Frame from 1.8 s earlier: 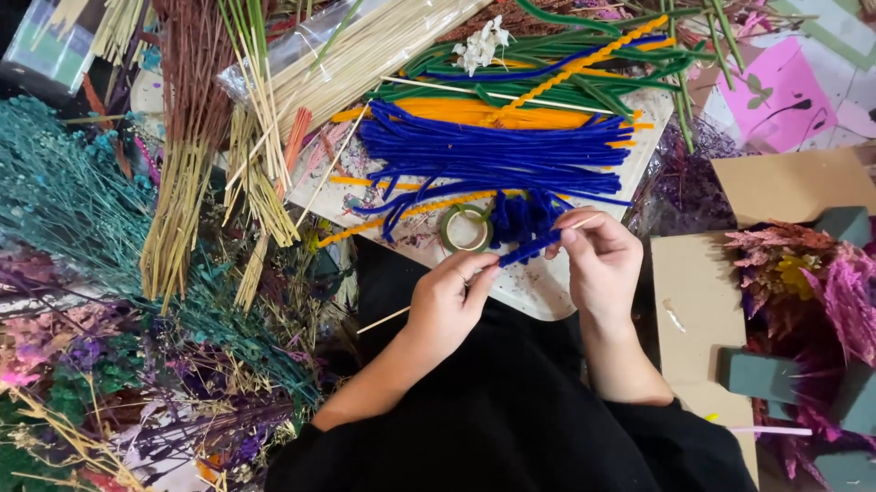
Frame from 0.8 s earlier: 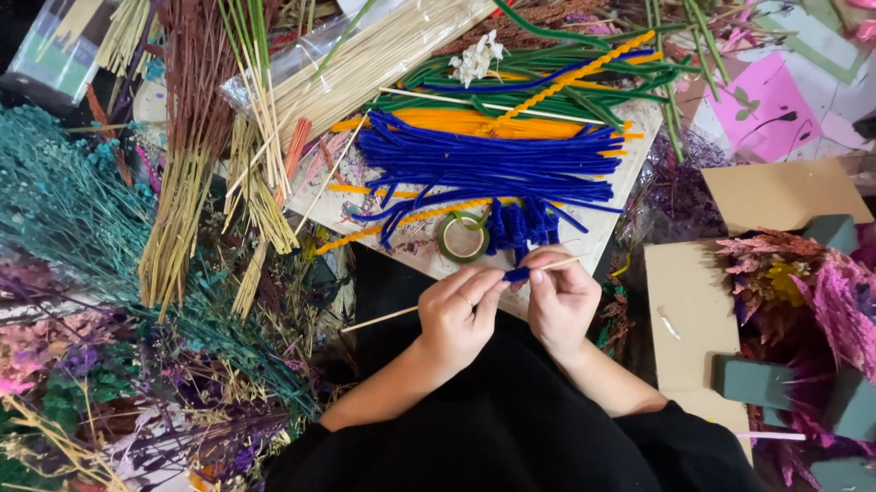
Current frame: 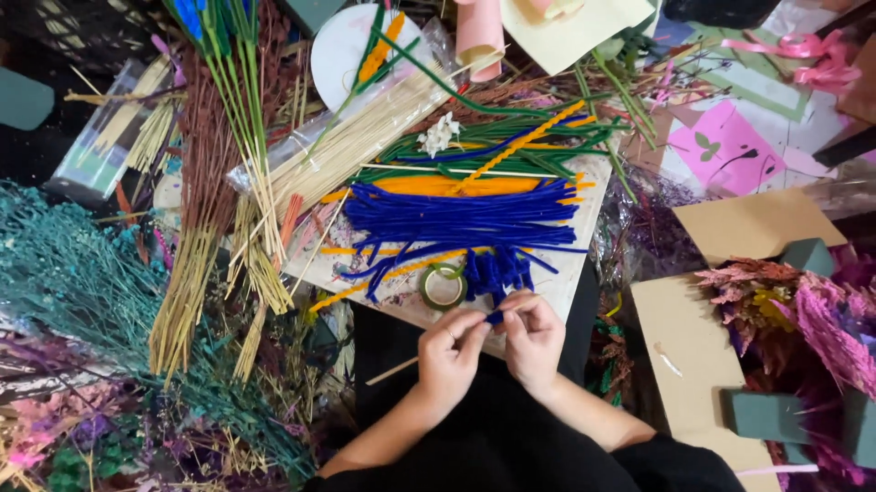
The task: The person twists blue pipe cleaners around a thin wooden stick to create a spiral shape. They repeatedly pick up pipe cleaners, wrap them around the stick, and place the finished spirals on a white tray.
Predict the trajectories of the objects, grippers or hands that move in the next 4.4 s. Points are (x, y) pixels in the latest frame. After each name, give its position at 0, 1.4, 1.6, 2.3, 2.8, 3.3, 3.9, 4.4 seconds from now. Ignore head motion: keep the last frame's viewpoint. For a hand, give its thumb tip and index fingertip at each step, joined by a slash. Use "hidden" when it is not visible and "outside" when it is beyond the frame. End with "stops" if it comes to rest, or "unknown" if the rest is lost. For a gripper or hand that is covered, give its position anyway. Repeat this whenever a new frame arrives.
thin wooden stick: (452, 342) (468, 330) (472, 323) (482, 327) (496, 322) (515, 342) (504, 359) (460, 335)
blue pipe cleaner: (495, 317) (520, 308) (519, 301) (526, 305) (530, 304) (565, 327) (694, 335) (556, 299)
left hand: (485, 323)/(486, 318) (514, 313)/(511, 307) (508, 310)/(509, 304) (513, 316)/(513, 310) (512, 322)/(518, 327) (534, 342)/(537, 339) (524, 362)/(529, 352) (465, 335)/(474, 336)
right hand: (506, 311)/(505, 311) (532, 305)/(533, 306) (530, 298)/(530, 303) (537, 309)/(528, 294) (522, 318)/(521, 305) (539, 339)/(543, 328) (643, 345)/(653, 335) (537, 314)/(557, 322)

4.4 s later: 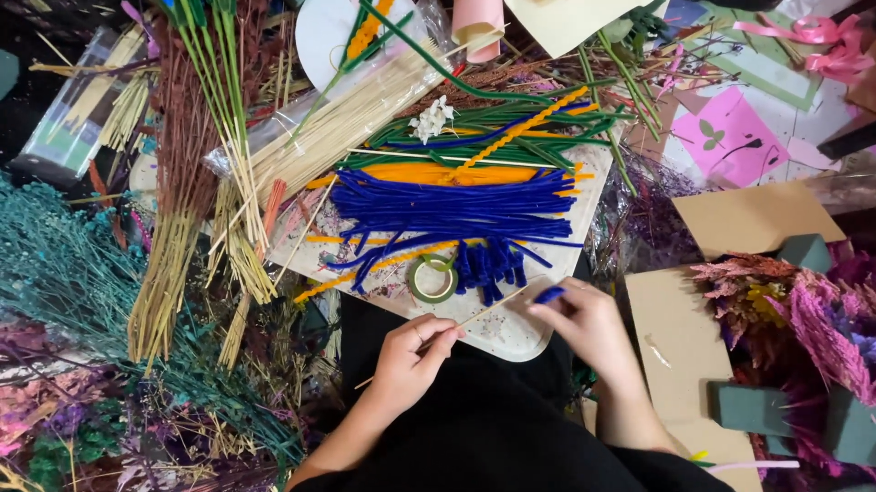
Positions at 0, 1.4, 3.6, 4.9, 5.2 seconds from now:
thin wooden stick: (449, 331) (443, 346) (416, 272) (458, 279) (446, 285)
blue pipe cleaner: hidden (486, 217) (438, 359) (600, 319) (503, 281)
left hand: (454, 332)/(463, 332) (460, 345)/(467, 341) (417, 275)/(429, 257) (479, 298)/(484, 247) (462, 279)/(468, 267)
right hand: (529, 310)/(549, 318) (545, 212)/(549, 206) outside/(609, 466) (571, 274)/(543, 256) (523, 296)/(528, 290)

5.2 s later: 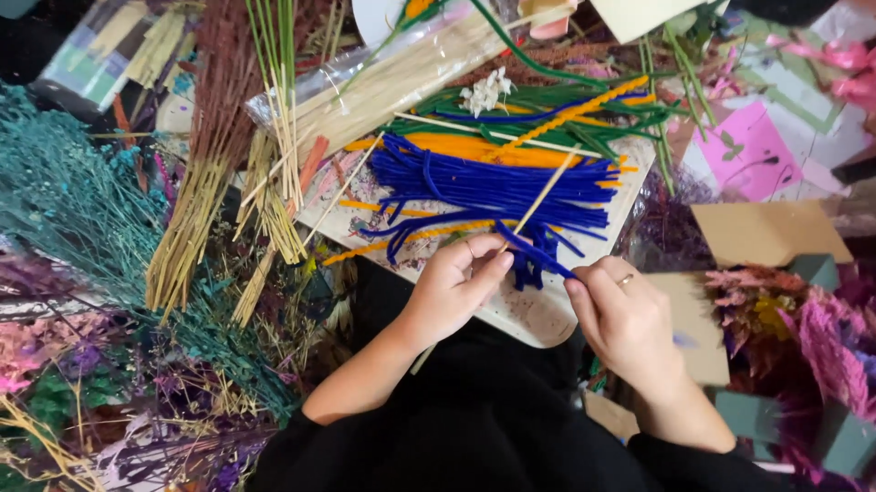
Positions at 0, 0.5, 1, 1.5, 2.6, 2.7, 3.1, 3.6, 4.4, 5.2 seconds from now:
thin wooden stick: (493, 262) (498, 256) (513, 272) (501, 287) (494, 341) (468, 308) (487, 307) (473, 299) (470, 297) (478, 306)
blue pipe cleaner: (550, 264) (545, 272) (537, 277) (543, 291) (555, 327) (595, 294) (568, 311) (548, 303) (548, 310) (540, 299)
left hand: (511, 257)/(516, 246) (507, 250)/(514, 243) (525, 268)/(530, 267) (532, 283)/(534, 287) (536, 356)/(498, 365) (512, 313)/(521, 325) (526, 303)/(534, 301) (515, 290)/(521, 288) (517, 304)/(521, 305) (522, 301)/(530, 296)
right hand: (569, 281)/(572, 276) (558, 287)/(558, 295) (546, 281)/(542, 281) (546, 286)/(539, 289) (563, 323)/(567, 324) (576, 315)/(585, 327) (536, 309)/(541, 307) (519, 304)/(527, 309) (559, 315)/(570, 321) (537, 299)/(532, 303)

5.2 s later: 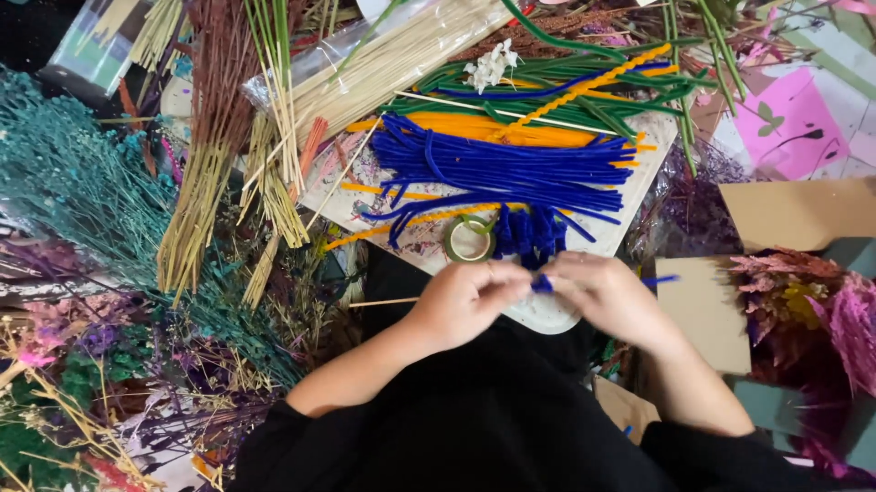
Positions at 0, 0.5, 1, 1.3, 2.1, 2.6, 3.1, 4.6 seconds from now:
thin wooden stick: (479, 291) (492, 289) (475, 280) (473, 308) (476, 283) (459, 284) (436, 289) (412, 292)
blue pipe cleaner: (545, 284) (546, 285) (531, 274) (539, 308) (533, 280) (533, 275) (528, 285) (505, 277)
left hand: (525, 287)/(534, 281) (530, 284)/(537, 278) (510, 269)/(517, 269) (516, 310)/(517, 311) (513, 281)/(517, 277) (499, 275)/(507, 270) (489, 289)/(493, 284) (464, 286)/(467, 279)
right hand: (542, 284)/(537, 288) (547, 297)/(549, 306) (539, 293)/(542, 294) (558, 301)/(571, 310) (531, 288)/(529, 293) (544, 308)/(541, 312) (560, 304)/(576, 312) (537, 303)/(545, 310)

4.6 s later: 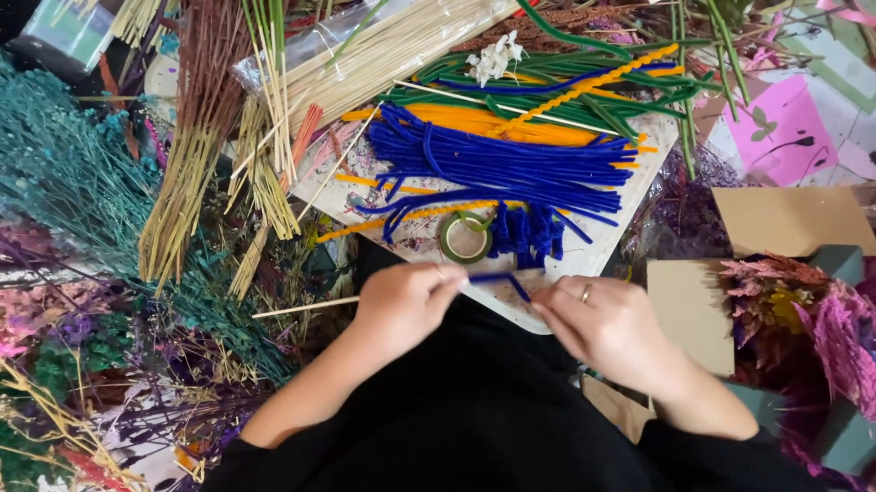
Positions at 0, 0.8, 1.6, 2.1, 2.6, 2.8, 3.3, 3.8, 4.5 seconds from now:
thin wooden stick: (408, 290) (425, 275) (439, 289) (427, 297) (461, 325) (430, 300) (451, 329) (452, 289) (449, 288)
blue pipe cleaner: (504, 277) (507, 255) (510, 274) (522, 283) (538, 326) (521, 287) (531, 310) (516, 273) (520, 269)
left hand: (462, 285)/(464, 278) (465, 265)/(477, 257) (468, 283)/(482, 275) (477, 289)/(485, 285) (501, 324)/(507, 332) (481, 295)/(484, 294) (491, 319)/(499, 321) (478, 281)/(485, 279) (479, 274)/(487, 273)
right hand: (536, 305)/(544, 313) (535, 281)/(527, 279) (534, 281)/(528, 285) (562, 289)/(579, 306) (561, 283)/(552, 290) (568, 279)/(572, 284) (548, 279)/(538, 288) (553, 285)/(550, 286) (560, 279)/(562, 271)

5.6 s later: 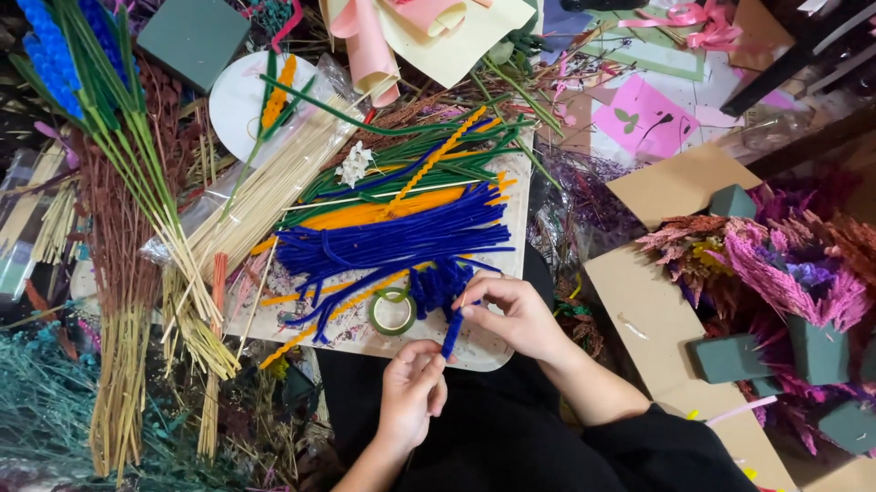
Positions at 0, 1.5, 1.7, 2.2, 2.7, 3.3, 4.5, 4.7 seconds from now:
thin wooden stick: (443, 358) (451, 387) (441, 368) (446, 359) (450, 385) (453, 384) (433, 358) (432, 354)
blue pipe cleaner: (452, 333) (461, 347) (453, 323) (459, 324) (469, 343) (471, 344) (453, 327) (447, 335)
left hand: (440, 356)/(443, 352) (454, 377)/(456, 389) (444, 347)/(459, 353) (449, 347)/(462, 353) (460, 370)/(466, 388) (461, 370)/(467, 394) (443, 344)/(451, 346) (441, 342)/(449, 344)
right hand: (463, 310)/(457, 309) (466, 317)/(461, 318) (459, 293)/(458, 295) (471, 300)/(469, 299) (469, 320)/(469, 323) (473, 323)/(471, 320) (460, 306)/(459, 301) (450, 324)/(449, 320)

